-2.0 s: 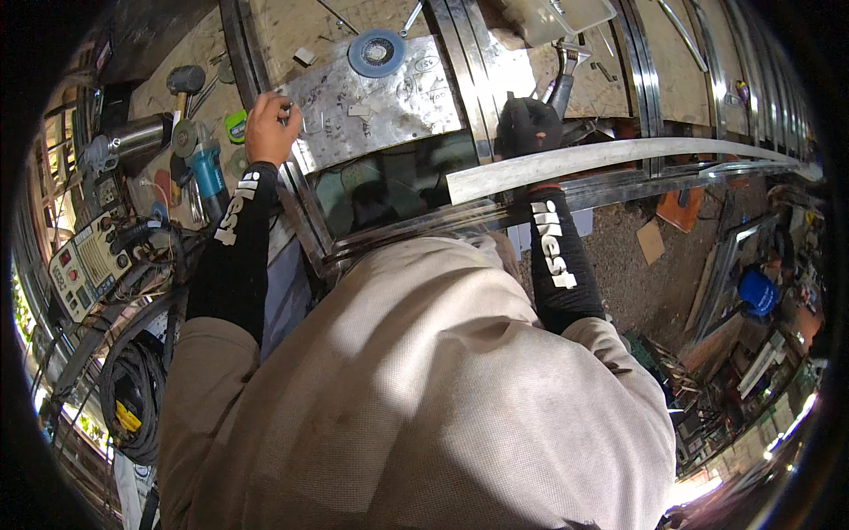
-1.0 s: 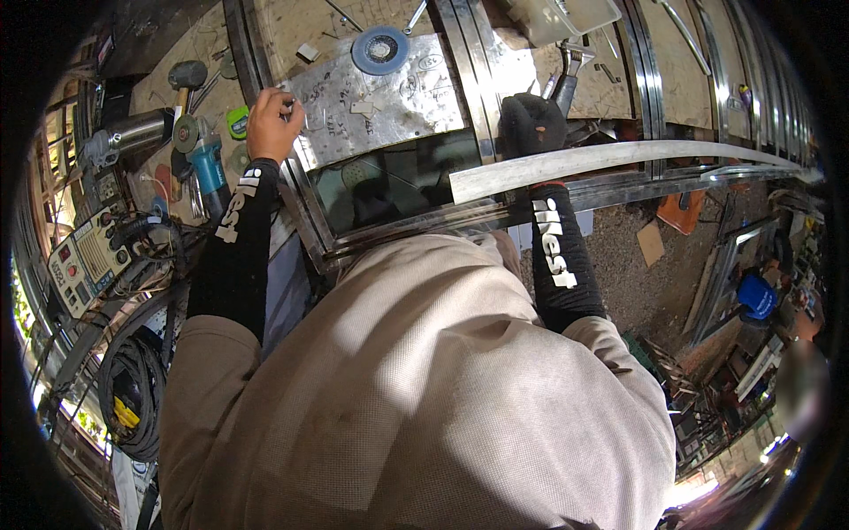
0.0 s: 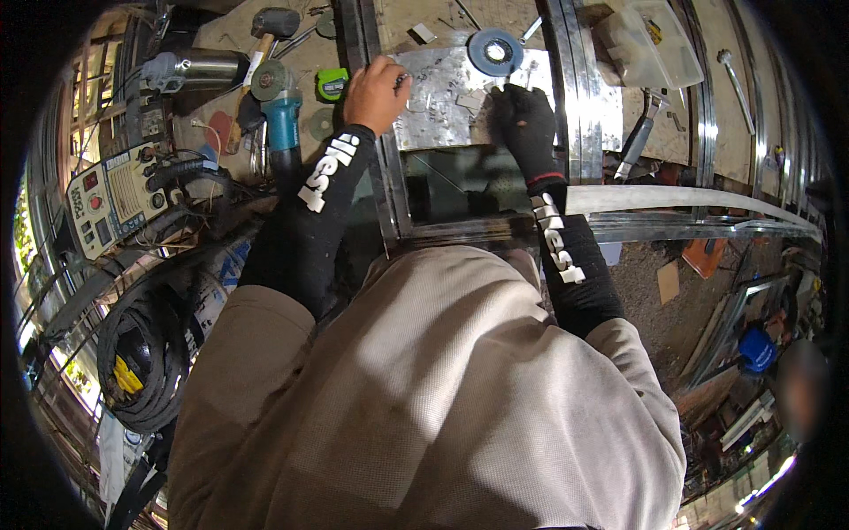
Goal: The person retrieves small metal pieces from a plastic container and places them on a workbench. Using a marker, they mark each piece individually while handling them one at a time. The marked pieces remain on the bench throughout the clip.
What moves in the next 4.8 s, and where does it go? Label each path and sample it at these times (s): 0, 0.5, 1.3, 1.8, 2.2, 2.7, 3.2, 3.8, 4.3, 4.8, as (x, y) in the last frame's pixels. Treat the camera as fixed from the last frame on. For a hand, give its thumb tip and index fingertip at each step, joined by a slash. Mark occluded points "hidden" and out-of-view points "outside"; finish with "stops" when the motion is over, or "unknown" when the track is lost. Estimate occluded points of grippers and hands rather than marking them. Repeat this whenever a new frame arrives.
marker pen: (508, 83) (467, 17) (502, 113) (498, 123) (493, 118) stops
short metal tube offcut: (399, 82) (386, 83) (440, 109) (438, 113) (437, 113) (438, 110) (445, 115) (442, 110) stops
left hand: (409, 82)/(402, 73) (404, 83)/(397, 78) (446, 115)/(444, 108) stops
right hand: (504, 99)/(507, 92) (434, 46)/(448, 35) (457, 137)/(477, 125) (454, 144)/(473, 128) (457, 139)/(469, 124) stops

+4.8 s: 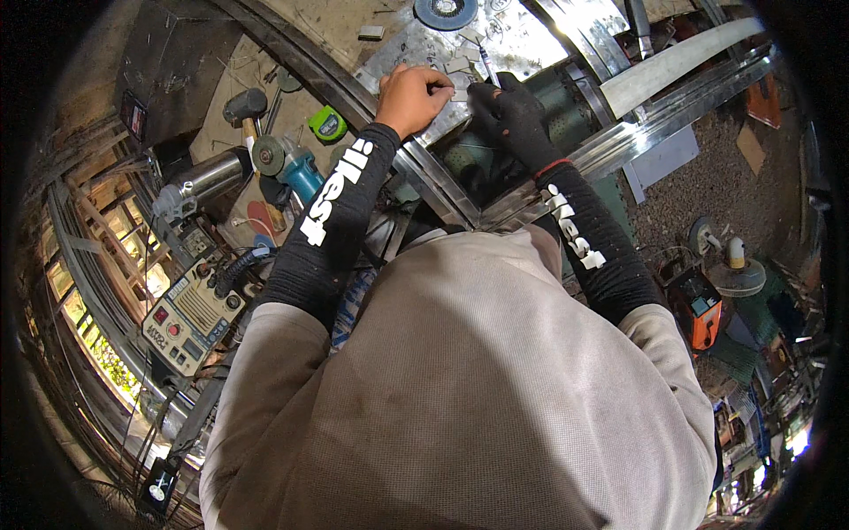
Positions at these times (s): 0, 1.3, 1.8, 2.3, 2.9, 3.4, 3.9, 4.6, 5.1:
marker pen: (488, 68) (525, 101) (484, 73) (475, 77) (472, 78) (515, 88) (489, 70) (386, 3) (467, 65)
short metal tube offcut: (438, 87) (448, 92) (451, 90) (450, 90) (450, 91) (433, 83) (385, 84) (388, 83) (398, 83)
small flat metal piece: (459, 94) hidden hidden hidden hidden hidden (474, 77) hidden hidden
left hand: (447, 92)/(444, 88) (457, 98)/(456, 89) (455, 103)/(458, 87) (455, 103)/(457, 85) (455, 102)/(456, 86) (445, 89)/(444, 78) (400, 80)/(391, 72) (398, 77)/(386, 71) (406, 82)/(400, 72)
right hand: (478, 104)/(473, 87) (507, 103)/(501, 83) (470, 79)/(469, 73) (463, 87)/(463, 80) (465, 86)/(459, 78) (495, 86)/(490, 71) (484, 95)/(484, 84) (393, 38)/(385, 20) (475, 101)/(466, 84)

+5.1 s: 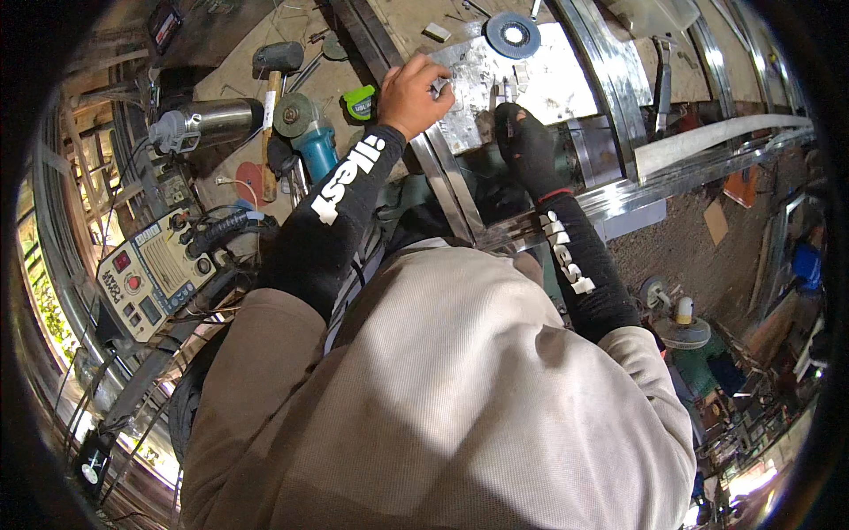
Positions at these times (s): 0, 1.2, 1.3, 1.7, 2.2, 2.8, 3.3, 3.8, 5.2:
marker pen: (507, 93) (536, 139) (544, 135) (517, 118) (506, 110) (536, 113) (514, 95) (515, 101) (519, 111)
short metal tube offcut: (439, 87) (472, 104) (473, 105) (474, 105) (477, 106) (476, 104) (427, 68) (478, 105) (484, 117)
small flat metal piece: (495, 97) (486, 116) (486, 116) (486, 116) (486, 116) (486, 116) (486, 121) hidden hidden
left hand: (448, 90)/(445, 78) (475, 111)/(478, 102) (475, 111)/(478, 102) (475, 111)/(480, 102) (474, 112)/(483, 100) (476, 113)/(481, 102) (442, 71)/(435, 61) (482, 111)/(480, 102) (489, 122)/(485, 113)
right hand: (502, 126)/(500, 109) (521, 133)/(523, 121) (527, 131)/(525, 120) (506, 118)/(506, 111) (498, 113)/(499, 103) (517, 112)/(518, 99) (513, 121)/(502, 113) (521, 124)/(506, 115) (507, 130)/(511, 114)

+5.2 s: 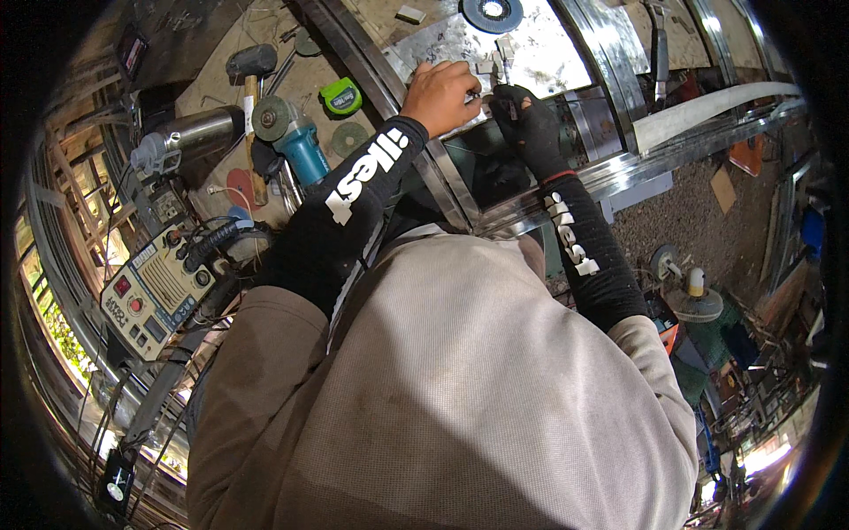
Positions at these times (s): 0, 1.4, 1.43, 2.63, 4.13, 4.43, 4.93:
marker pen: (508, 87) (499, 94) (499, 93) (509, 92) (483, 72) (516, 85) (515, 103)
short metal tube offcut: (471, 97) (477, 98) (476, 98) (425, 60) (397, 42) (395, 41) (454, 88)
small flat metal piece: hidden hidden hidden hidden hidden (485, 69) (481, 98)
left hand: (477, 101)/(473, 92) (477, 106)/(476, 94) (477, 106)/(476, 94) (443, 63)/(436, 53) (408, 39)/(398, 32) (409, 39)/(399, 32) (460, 92)/(457, 82)
right hand: (498, 108)/(499, 91) (493, 98)/(493, 90) (493, 98)/(493, 90) (509, 102)/(504, 92) (478, 67)/(472, 61) (487, 87)/(498, 72) (492, 113)/(502, 96)

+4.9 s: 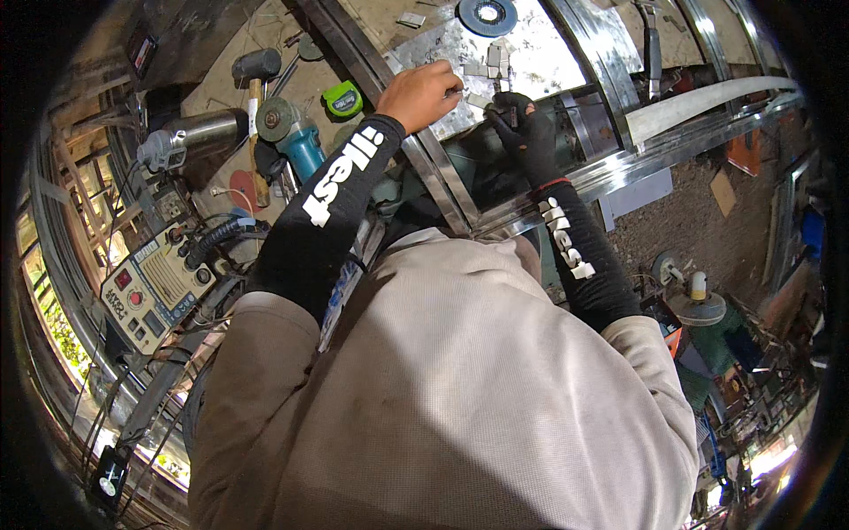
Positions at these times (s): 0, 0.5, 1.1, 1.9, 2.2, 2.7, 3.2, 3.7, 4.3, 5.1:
marker pen: (512, 106) (509, 103) (510, 107) (510, 106) (513, 111) (493, 87) (491, 82) (487, 88) (505, 105) (481, 60)
short metal tube offcut: (452, 91) (461, 94) (463, 95) (463, 95) (463, 96) (465, 95) (466, 94) (464, 100) (441, 70) (410, 55)
left hand: (458, 96)/(455, 86) (468, 100)/(465, 89) (468, 102)/(466, 90) (467, 100)/(464, 90) (467, 101)/(464, 91) (464, 102)/(466, 89) (468, 102)/(465, 88) (467, 105)/(467, 86) (452, 77)/(448, 65) (423, 58)/(417, 48)
right hand: (490, 116)/(499, 99) (488, 113)/(497, 97) (491, 113)/(498, 98) (491, 114)/(498, 100) (497, 115)/(504, 100) (490, 86)/(490, 83) (478, 88)/(477, 83) (475, 97)/(472, 85) (501, 113)/(498, 97) (484, 75)/(473, 67)

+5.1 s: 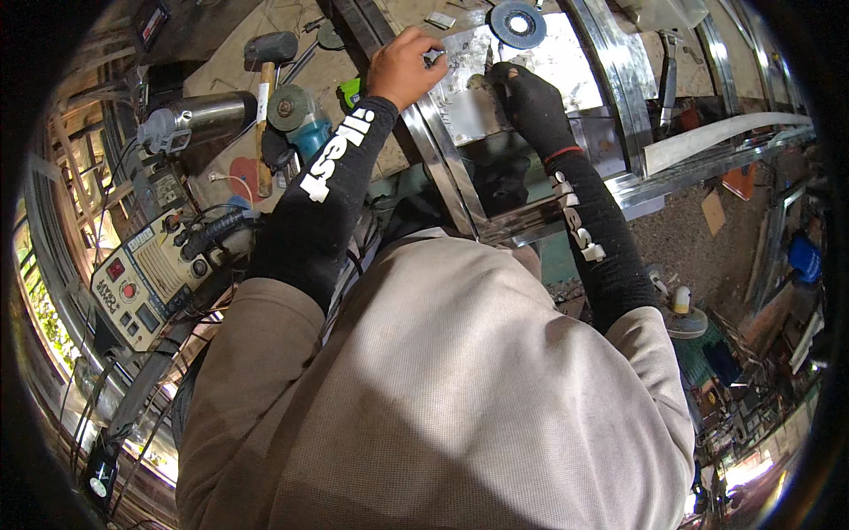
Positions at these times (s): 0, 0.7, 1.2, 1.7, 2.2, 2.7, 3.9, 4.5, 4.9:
marker pen: (503, 69) (524, 126) (526, 142) (524, 142) (533, 146) (525, 140) (505, 126) (498, 113) (498, 116)
short metal tube offcut: (432, 56) (463, 93) (469, 102) (474, 105) (476, 105) (479, 108) stops
small flat metal piece: (479, 82) hidden hidden (484, 115) (484, 115) (484, 115) (484, 115) hidden hidden
left hand: (446, 60)/(440, 49) (467, 98)/(464, 89) (471, 107)/(470, 94) (473, 108)/(471, 97) (471, 109)/(471, 98) (473, 112)/(470, 100) stops
right hand: (504, 85)/(494, 75) (518, 127)/(514, 109) (512, 143)/(518, 126) (511, 143)/(516, 127) (512, 137)/(515, 119) (512, 136)/(511, 122) (498, 126)/(502, 117) (488, 116)/(490, 105) (492, 122)/(492, 105)

